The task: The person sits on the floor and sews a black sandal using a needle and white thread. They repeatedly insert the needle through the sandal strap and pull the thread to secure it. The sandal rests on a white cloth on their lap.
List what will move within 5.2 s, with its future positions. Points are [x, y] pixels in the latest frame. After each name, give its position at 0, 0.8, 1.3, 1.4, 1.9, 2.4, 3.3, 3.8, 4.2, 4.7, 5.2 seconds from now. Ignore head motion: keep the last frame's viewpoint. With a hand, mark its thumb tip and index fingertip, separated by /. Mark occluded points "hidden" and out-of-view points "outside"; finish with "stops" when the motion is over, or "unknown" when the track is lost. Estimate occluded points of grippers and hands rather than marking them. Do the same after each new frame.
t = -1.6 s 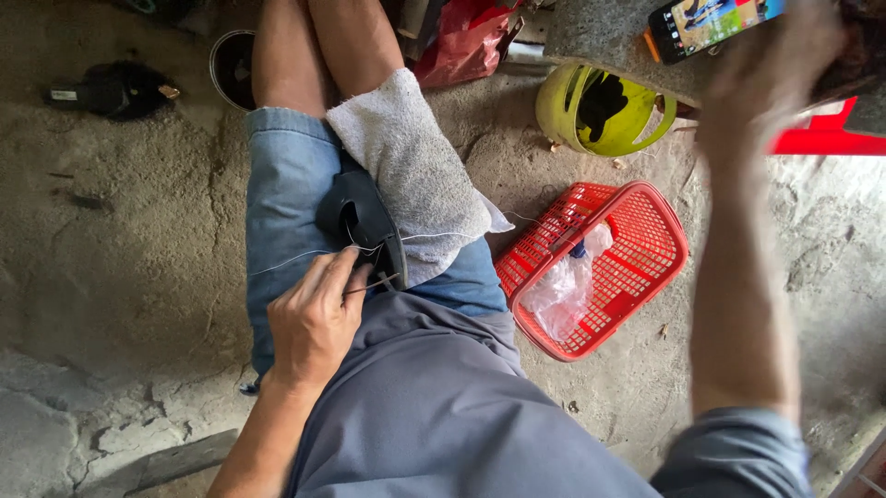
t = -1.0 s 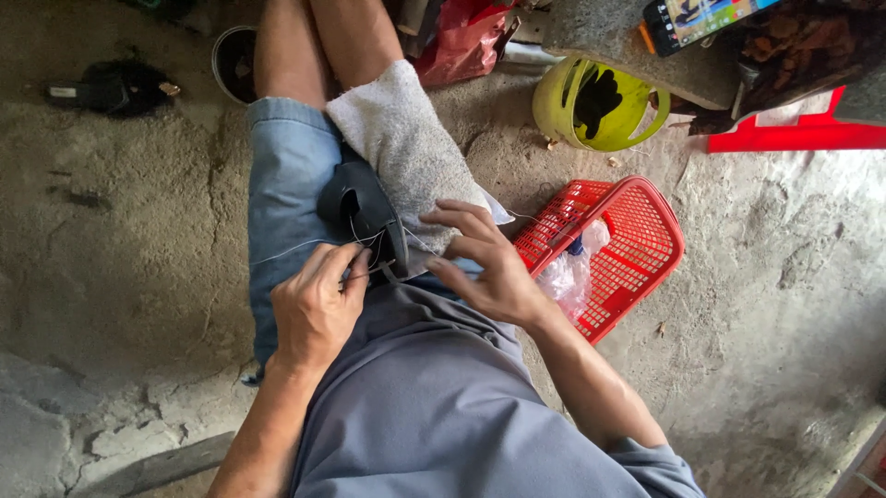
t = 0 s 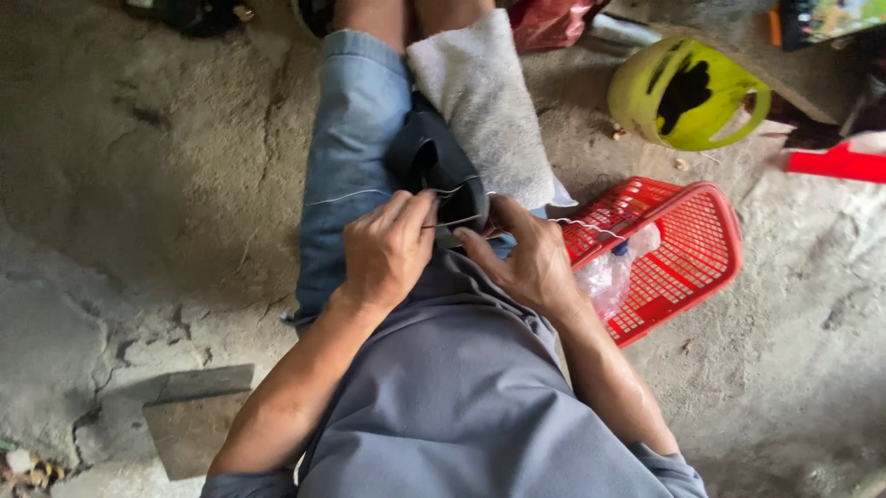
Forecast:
black sandal: [438, 169] [442, 167] [442, 173] [444, 173] [452, 171] [441, 166] [450, 171] [449, 169] [451, 170] stops
sewing needle (awl): [450, 223] [123, 280] [245, 270] [274, 267] [448, 253] [449, 254] [452, 259] [451, 257] [458, 253] [460, 251] [470, 253]
white thread: [443, 192] [342, 221] [428, 209] [433, 208] [580, 203] [470, 194] [508, 184] [479, 197] [480, 203] [483, 203] [488, 202]
left hand: [432, 202]/[434, 198] [151, 275]/[149, 285] [249, 215]/[237, 192] [348, 212]/[341, 185] [452, 241]/[468, 218] [454, 237]/[474, 207] [464, 240]/[481, 209] [467, 234]/[482, 202] [460, 236]/[481, 208] [461, 236]/[482, 211] [468, 238]/[491, 211]
right hand: [462, 236]/[480, 225] [465, 232]/[483, 219] [461, 241]/[481, 216] [465, 246]/[484, 216] [641, 188]/[634, 202] [496, 201]/[499, 165] [515, 187]/[524, 204] [559, 216]/[547, 212] [481, 233]/[514, 223] [483, 230]/[525, 249] [485, 224]/[509, 236]

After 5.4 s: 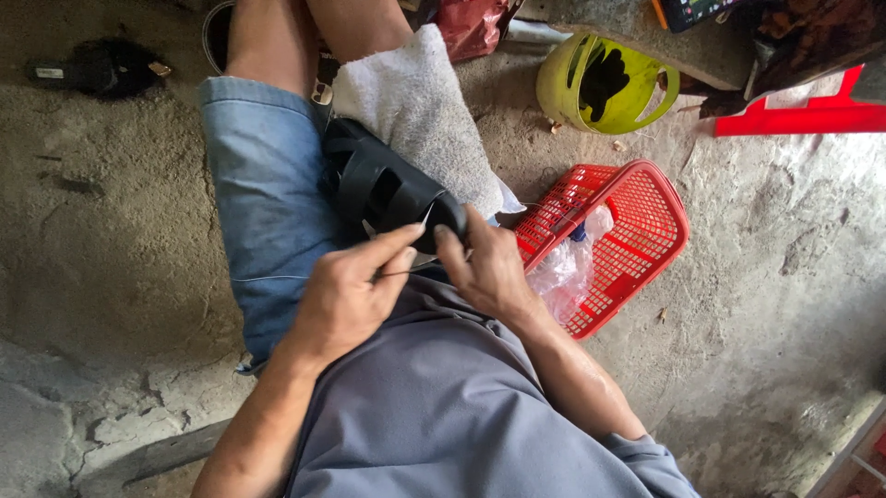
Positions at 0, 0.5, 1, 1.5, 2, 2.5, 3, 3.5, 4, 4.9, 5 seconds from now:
black sandal: [392, 187] [412, 185] [402, 187] [401, 188] [397, 186] [395, 185] [392, 197] [373, 196] [388, 199] [383, 208] [385, 207]
sewing needle (awl): [408, 271] [411, 207] [443, 189] [453, 198] [451, 199] [426, 201] [424, 206] [376, 222] [388, 217] stops
white thread: [426, 213] [367, 202] [367, 202] [367, 202] [367, 202] [367, 202] [367, 202] [429, 202] [438, 210] [421, 217] [425, 217]
left hand: [408, 252]/[423, 223] [383, 264]/[393, 222] [415, 236]/[434, 201] [422, 242]/[441, 206] [422, 241]/[440, 208] [387, 240]/[415, 203] [389, 235]/[420, 205] [357, 234]/[374, 220] [370, 227]/[377, 222] [390, 227]/[374, 232] [390, 230]/[367, 233]
right hand: [440, 233]/[454, 241] [487, 209]/[469, 239] [471, 214]/[462, 239] [469, 212]/[460, 235] [466, 214]/[457, 234] [434, 228]/[457, 233] [427, 237]/[447, 238] [466, 202]/[479, 214] [434, 229]/[431, 217] [425, 227]/[418, 208] [427, 229]/[416, 204]

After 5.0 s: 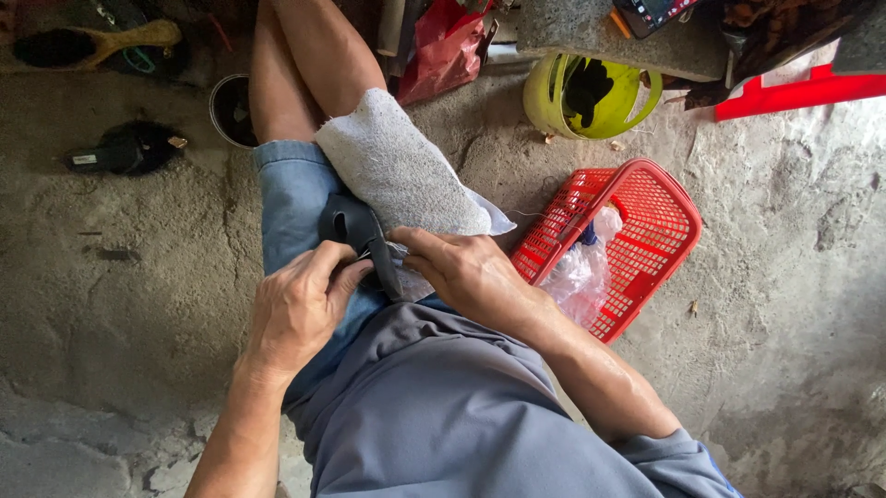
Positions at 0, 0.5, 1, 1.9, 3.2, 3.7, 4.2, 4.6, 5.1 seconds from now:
black sandal: [360, 242] [363, 241] [365, 239] [374, 232] [388, 229] [386, 237] [385, 228] stops
sewing needle (awl): [365, 256] [265, 312] [290, 289] [403, 292] [238, 359] [316, 334] [395, 309] [404, 308] [402, 308]
white thread: [393, 248] [338, 270] [358, 243] [390, 259] [360, 275] [390, 259] [408, 251] [509, 207] [414, 245]
left hand: [369, 263]/[349, 268] [297, 304]/[264, 334] [321, 261]/[325, 287] [399, 279]/[388, 306] [261, 358]/[256, 360] [166, 353]/[142, 340] [393, 288]/[401, 270] [407, 289]/[421, 260] [406, 289]/[420, 258]
right hand: [403, 257]/[390, 235] [413, 251]/[400, 243] [472, 277]/[454, 267] [412, 264]/[421, 247] [438, 261]/[455, 251] [431, 266]/[454, 263] [426, 263]/[442, 253] [544, 171]/[546, 184] [437, 248]/[427, 220]

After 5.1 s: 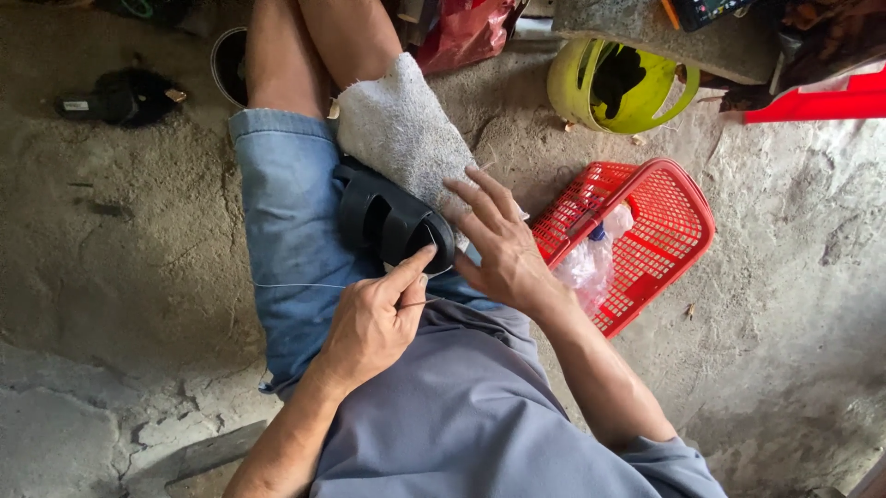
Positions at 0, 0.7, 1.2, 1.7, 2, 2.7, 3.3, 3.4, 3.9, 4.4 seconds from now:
black sandal: [393, 219] [396, 219] [398, 212] [402, 210] [409, 206] [408, 208] [408, 207] [408, 207] [399, 217] [406, 225]
sewing needle (awl): [411, 304] [420, 285] [429, 274] [429, 274] [352, 208] [446, 217] [447, 218] [447, 218] [431, 236] [440, 236]
white thread: [431, 242] [439, 234] [322, 277] [324, 274] [386, 193] [375, 215] stops
left hand: [417, 285]/[434, 253] [416, 274]/[441, 248] [426, 262]/[452, 238] [427, 263]/[450, 235] [336, 255]/[345, 217] [414, 259]/[439, 232] [413, 257]/[439, 229] [413, 257]/[439, 230] [390, 263]/[429, 237] [406, 254]/[444, 236]
right hand: [453, 245]/[445, 216] [443, 264]/[459, 242] [449, 252]/[474, 255] [450, 248]/[472, 252] [471, 231]/[479, 241] [471, 227]/[473, 241] [468, 230]/[471, 243] [469, 231]/[472, 242] [444, 252]/[467, 263] [438, 265]/[464, 265]

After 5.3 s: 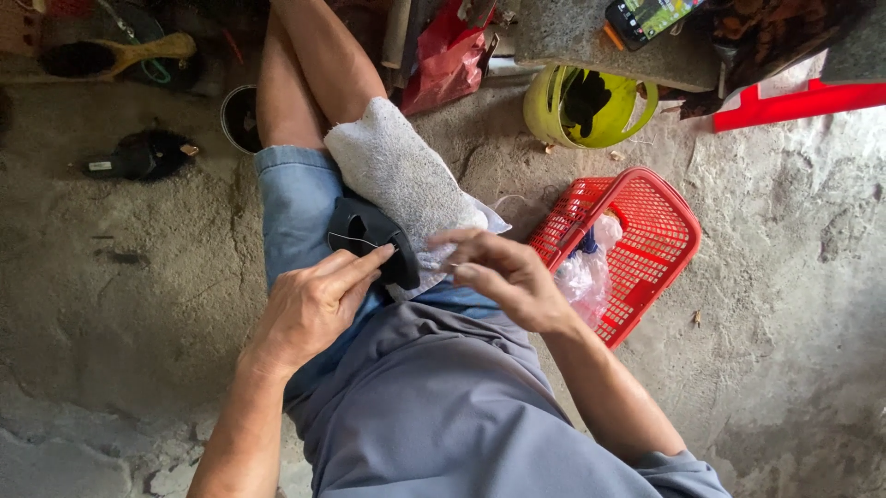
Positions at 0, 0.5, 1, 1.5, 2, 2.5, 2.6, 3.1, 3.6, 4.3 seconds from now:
sewing needle (awl): [395, 250] [389, 254] [394, 257] [318, 307] [311, 307] [369, 315] [384, 333] [382, 267] [402, 297] [103, 408]
white thread: [371, 243] [372, 245] [380, 249] [375, 274] [367, 260] [404, 273] [406, 284] [399, 251] [405, 257] [365, 276]
left hand: [372, 269]/[394, 248] [369, 266]/[388, 252] [379, 277]/[389, 264] [354, 307]/[306, 330] [346, 285]/[339, 304] [390, 314]/[390, 316] [400, 331]/[396, 333] [365, 256]/[365, 254] [385, 275]/[386, 282] [124, 405]/[137, 417]
right hand: [454, 269]/[443, 269] [428, 245]/[420, 235] [429, 268]/[418, 237] [423, 272]/[410, 232] [476, 311]/[455, 310] [403, 286]/[417, 232] [406, 289]/[419, 241] [417, 281]/[437, 243] [415, 286]/[431, 243] [471, 246]/[474, 250]

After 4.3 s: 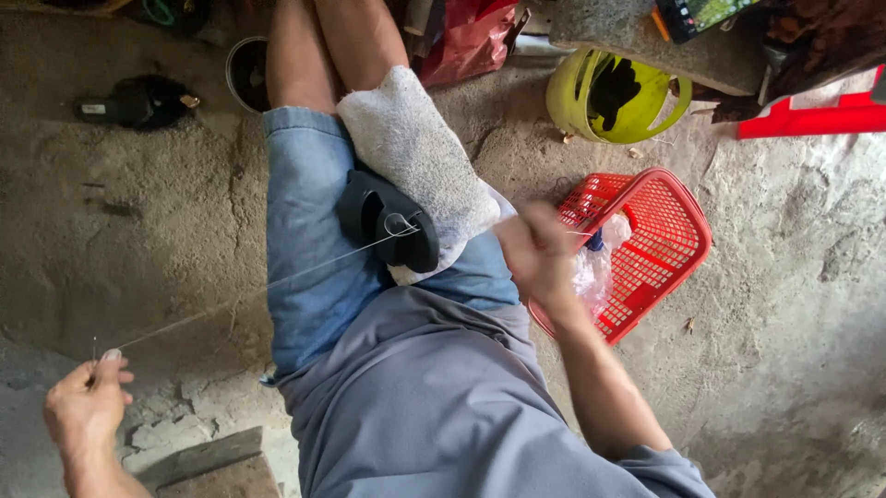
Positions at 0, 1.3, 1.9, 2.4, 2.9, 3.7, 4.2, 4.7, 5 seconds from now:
black sandal: [390, 221] [391, 210] [393, 209] [397, 211] [401, 204] [405, 199] stops
sewing needle (awl): [94, 354] [395, 264] [408, 262] [415, 267] [408, 256] [460, 198] stops
white thread: [374, 245] [467, 224] [313, 269] [312, 270] [369, 231] stops
left hand: [116, 353]/[129, 367] [403, 243]/[417, 224] [410, 244]/[425, 228] [414, 246]/[430, 229] [409, 248]/[425, 220] [426, 236]/[451, 211] [422, 231]/[449, 209] stops
right hand: [494, 224]/[495, 228] [512, 208]/[512, 259] [423, 264]/[458, 268] [429, 256]/[463, 268] [445, 245]/[466, 254] [470, 217]/[470, 230] stops

